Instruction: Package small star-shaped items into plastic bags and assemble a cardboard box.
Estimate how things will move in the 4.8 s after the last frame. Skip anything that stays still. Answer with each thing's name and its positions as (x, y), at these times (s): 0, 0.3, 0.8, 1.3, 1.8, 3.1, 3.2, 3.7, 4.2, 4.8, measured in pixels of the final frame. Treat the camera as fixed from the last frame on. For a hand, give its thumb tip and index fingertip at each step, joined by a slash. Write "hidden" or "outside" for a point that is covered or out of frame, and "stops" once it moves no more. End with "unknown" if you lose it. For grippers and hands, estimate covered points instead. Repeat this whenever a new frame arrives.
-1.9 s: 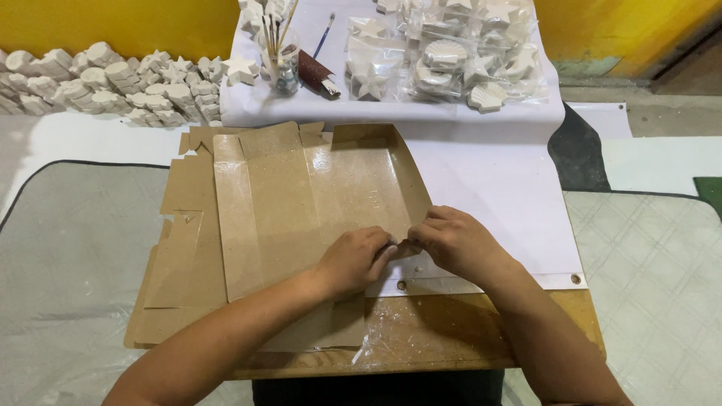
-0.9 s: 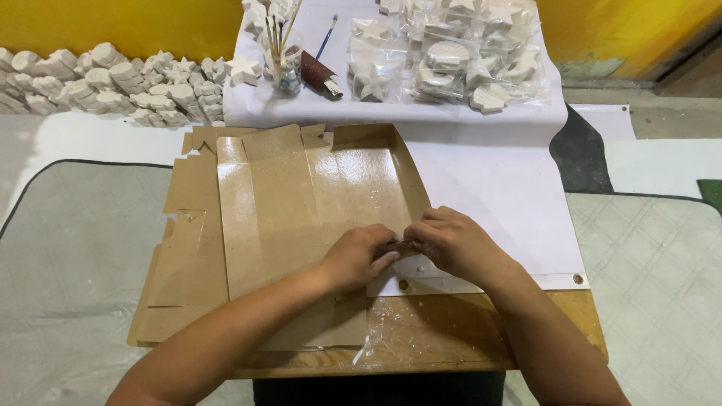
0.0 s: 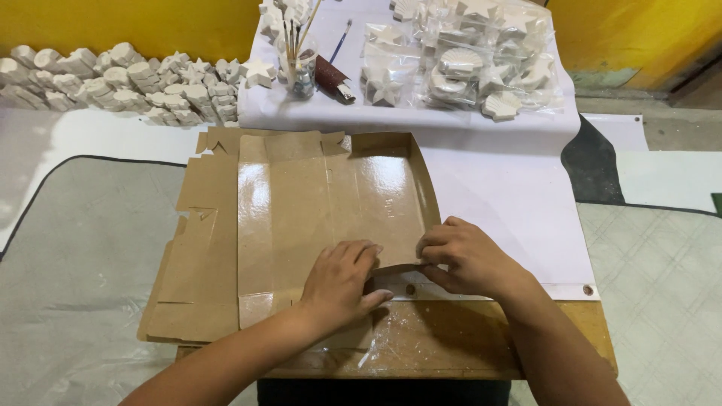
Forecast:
brown cardboard box with hinged lid: (336, 214) (337, 223) (352, 232) (358, 234) (358, 235) (354, 235) (353, 236) (353, 242) (350, 245) (351, 248)
left hand: (385, 294)/(378, 249) (369, 302)/(367, 274) (382, 311)/(381, 318) (375, 209)/(369, 196) (387, 167)/(385, 162) (394, 169)/(399, 167) (394, 168)/(398, 167) (395, 171)/(403, 171) (393, 186)/(397, 177) (392, 179)/(401, 180)
right hand: (417, 268)/(424, 269) (420, 291)/(428, 294) (437, 197)/(451, 168) (441, 194)/(440, 185) (444, 192)/(441, 185) (423, 187)/(426, 186) (424, 187)/(425, 185) (418, 197)/(415, 192) stops

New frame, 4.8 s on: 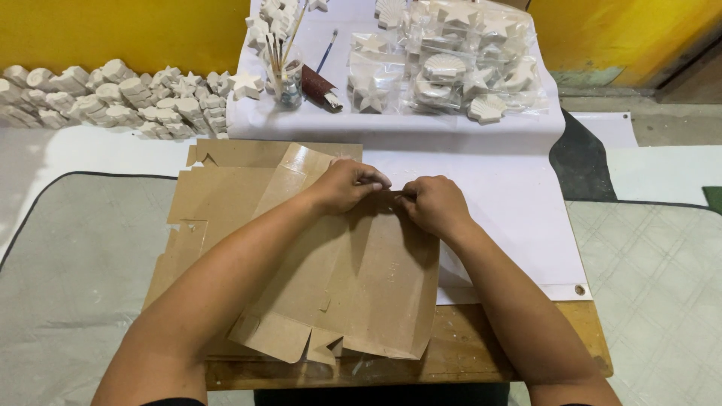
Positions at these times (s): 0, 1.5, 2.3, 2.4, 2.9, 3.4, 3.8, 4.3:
brown cardboard box with hinged lid: (341, 255) (333, 207) (405, 147) (405, 147) (407, 148) (408, 148) (417, 151) (420, 158)
left hand: (380, 184)/(389, 186) (407, 170)/(416, 148) (340, 175)/(325, 172) (346, 175)/(328, 174) (336, 172)/(314, 164) (335, 161)/(326, 164) (336, 167)/(335, 166) (354, 192)/(355, 176)
right hand: (407, 198)/(403, 196) (421, 180)/(419, 173) (473, 174)/(476, 177) (472, 174)/(479, 172) (478, 167)/(475, 155) (476, 166)/(475, 156) (393, 206)/(397, 192) (370, 210)/(370, 207)

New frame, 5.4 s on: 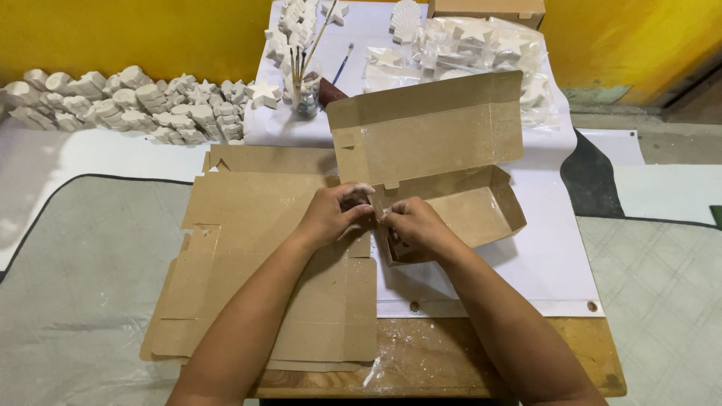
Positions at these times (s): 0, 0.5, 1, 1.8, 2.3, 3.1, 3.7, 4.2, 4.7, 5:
brown cardboard box with hinged lid: (432, 171) (435, 171) (434, 171) (432, 169) (431, 170) (422, 168) stops
left hand: (371, 206)/(373, 188) (377, 209)/(377, 193) (378, 207)/(377, 199) (355, 181)/(333, 171) (367, 202)/(365, 190) (375, 192)/(370, 199) (377, 200)/(371, 210) (376, 204)/(383, 220) (387, 202)/(371, 210) (387, 199)/(376, 213)
right hand: (384, 218)/(383, 230) (381, 221)/(384, 233) (385, 220)/(383, 223) (385, 224)/(383, 221) (384, 224)/(382, 220) (386, 220)/(382, 216) (397, 235)/(395, 219) (401, 237)/(401, 236) (395, 244)/(401, 242) (393, 241)/(394, 242)

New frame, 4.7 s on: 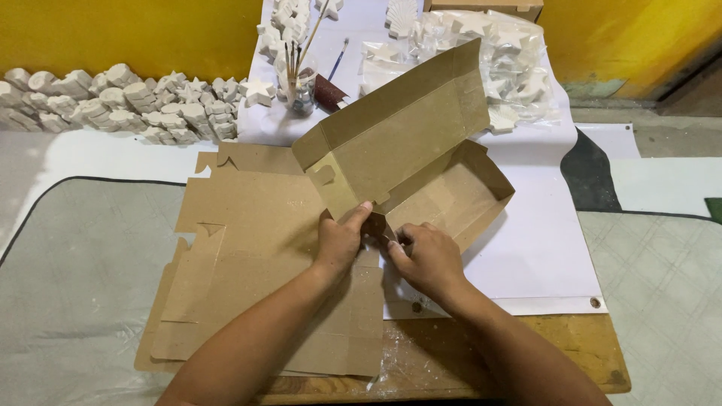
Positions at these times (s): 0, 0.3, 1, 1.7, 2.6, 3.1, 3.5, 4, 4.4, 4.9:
left hand: (383, 203)/(367, 212) (383, 201)/(372, 215) (382, 200)/(368, 213) (372, 208)/(356, 214) (392, 209)/(370, 209) (393, 211)/(370, 210) (390, 205)/(375, 205) (398, 206)/(377, 206) (395, 202)/(378, 202) (385, 204)/(376, 215)
right hand: (392, 246)/(397, 244) (389, 243)/(390, 243) (389, 236)/(396, 249) (387, 226)/(389, 233) (394, 232)/(391, 231) (394, 229)/(390, 226) (394, 229)/(390, 225) (395, 229)/(392, 227) (393, 229)/(390, 226) (395, 232)/(394, 218)

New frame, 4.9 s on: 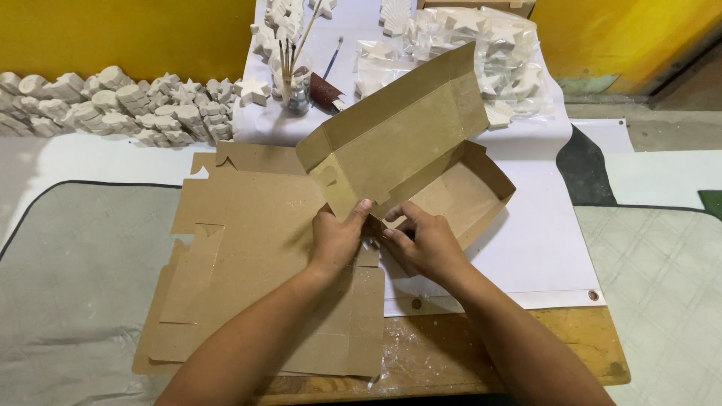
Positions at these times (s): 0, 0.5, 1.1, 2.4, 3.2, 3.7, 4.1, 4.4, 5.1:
left hand: (379, 206)/(370, 216) (377, 204)/(365, 219) (373, 206)/(364, 222) (363, 229)/(365, 231) (374, 225)/(372, 222) (376, 225)/(374, 225) (379, 226)/(383, 224) stops
right hand: (390, 233)/(389, 219) (387, 235)/(385, 228) (384, 247)/(378, 230) (406, 248)/(405, 227) (405, 249)/(401, 223) (401, 249)/(397, 224) (394, 250)/(392, 225) (395, 251)/(396, 231) (395, 256)/(401, 237)

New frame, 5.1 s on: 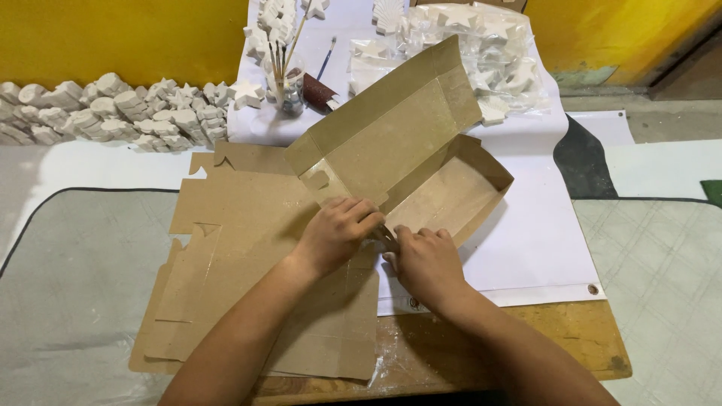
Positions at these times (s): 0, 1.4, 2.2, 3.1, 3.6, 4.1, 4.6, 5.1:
brown cardboard box with hinged lid: (411, 162) (408, 158) (408, 158) (412, 160) (416, 161) (419, 167) (406, 172) (382, 180)
left hand: (374, 223)/(377, 219) (377, 226)/(376, 221) (375, 223)/(377, 224) (377, 223)/(382, 225) (381, 233)/(385, 233) (366, 216)/(363, 220) (343, 222)/(352, 225) (397, 200)/(404, 201)
right hand: (392, 253)/(398, 234) (391, 246)/(396, 249) (393, 246)/(397, 249) (392, 251)/(403, 248) (393, 249)/(400, 251) (396, 225)/(413, 214) (484, 194)/(489, 191) (465, 190)/(464, 183)

